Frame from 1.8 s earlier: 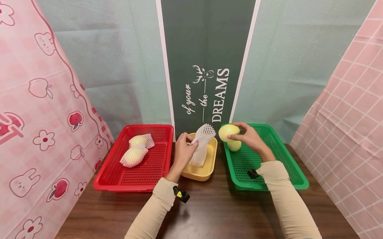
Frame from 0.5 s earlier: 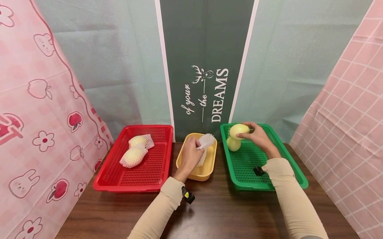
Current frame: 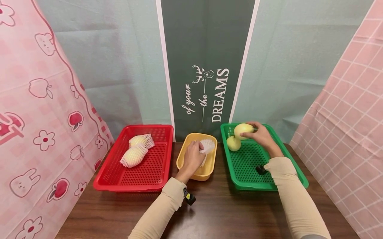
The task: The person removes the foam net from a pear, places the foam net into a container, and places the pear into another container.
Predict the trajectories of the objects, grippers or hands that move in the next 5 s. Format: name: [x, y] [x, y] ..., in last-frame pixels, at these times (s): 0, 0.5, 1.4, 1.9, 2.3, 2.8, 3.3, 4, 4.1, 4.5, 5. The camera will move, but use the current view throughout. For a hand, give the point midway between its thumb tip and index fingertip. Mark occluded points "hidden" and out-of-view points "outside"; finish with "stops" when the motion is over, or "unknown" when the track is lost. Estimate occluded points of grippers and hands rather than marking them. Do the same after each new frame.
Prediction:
yellow pear: [243, 131] [248, 133] [249, 138] [249, 140] [250, 142] stops
empty white foam net: [206, 146] [204, 150] [202, 151] [201, 153] [201, 153] [201, 153] [202, 153] [201, 154] stops
left hand: [207, 153] [207, 159] [212, 164] [212, 167] [212, 169] [212, 169] [213, 169] [212, 168] stops
right hand: [249, 129] [254, 129] [255, 135] [254, 138] [256, 139] [255, 141] [254, 141] [254, 141] [254, 140] [256, 138] [254, 134]

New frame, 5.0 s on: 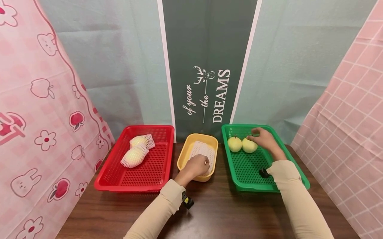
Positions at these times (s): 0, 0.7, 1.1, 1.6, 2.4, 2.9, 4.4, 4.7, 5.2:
left hand: [212, 166] [212, 159] [209, 158] [206, 155] [198, 147] [191, 143] [173, 138] [170, 137] [164, 138]
right hand: [255, 134] [241, 136] [234, 140] [224, 142] [206, 149] [197, 152] [177, 153] [176, 152] [175, 150]

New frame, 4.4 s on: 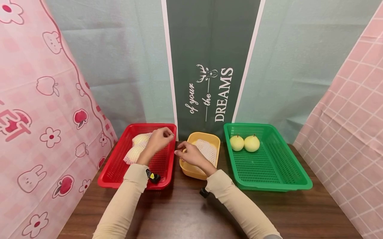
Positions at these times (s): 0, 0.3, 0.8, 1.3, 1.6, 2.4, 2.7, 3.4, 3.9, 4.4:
pear in white foam net: [133, 155] [133, 155] [133, 155] [133, 155] [133, 155] [133, 155] [133, 155] [133, 155] [140, 156] [141, 156]
left hand: [176, 136] [173, 135] [167, 136] [162, 137] [159, 138] [151, 140] [148, 143] [144, 150] [142, 151] [143, 154]

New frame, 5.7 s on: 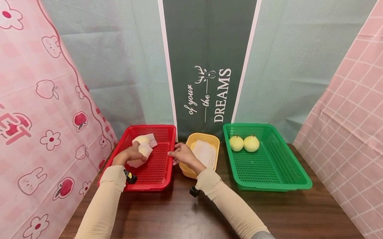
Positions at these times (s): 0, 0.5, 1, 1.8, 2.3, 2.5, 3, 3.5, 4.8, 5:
pear in white foam net: [139, 155] [141, 153] [145, 149] [150, 144] [153, 141] [154, 140] [158, 138] [161, 137] [170, 135] [172, 135]
left hand: [144, 154] [146, 152] [150, 149] [154, 144] [157, 142] [159, 141] [162, 139] [165, 137] [175, 135] [178, 136]
right hand: [173, 151] [173, 151] [173, 152] [173, 152] [173, 152] [174, 152] [175, 149] [177, 143] [182, 139] [183, 140]

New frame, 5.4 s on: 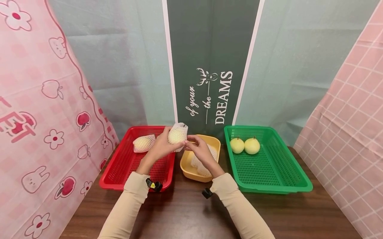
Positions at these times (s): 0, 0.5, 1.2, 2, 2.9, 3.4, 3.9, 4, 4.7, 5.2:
pear in white foam net: [177, 136] [181, 136] [187, 137] [194, 138] [197, 139] [198, 138] [199, 139] [199, 139] [201, 140] [202, 141]
left hand: [183, 136] [188, 137] [193, 138] [197, 139] [201, 140] [201, 139] [202, 139] [202, 139] [204, 141] [205, 142]
right hand: [189, 141] [193, 141] [199, 141] [208, 140] [211, 144] [210, 144] [214, 142] [216, 140] [220, 134] [218, 137]

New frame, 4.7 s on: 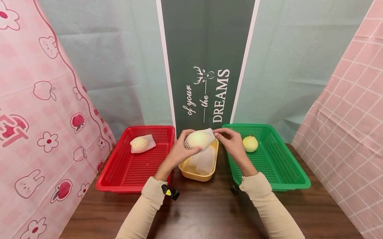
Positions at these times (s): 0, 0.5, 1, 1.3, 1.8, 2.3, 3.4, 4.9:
right hand: [218, 133] [216, 136] [215, 139] stops

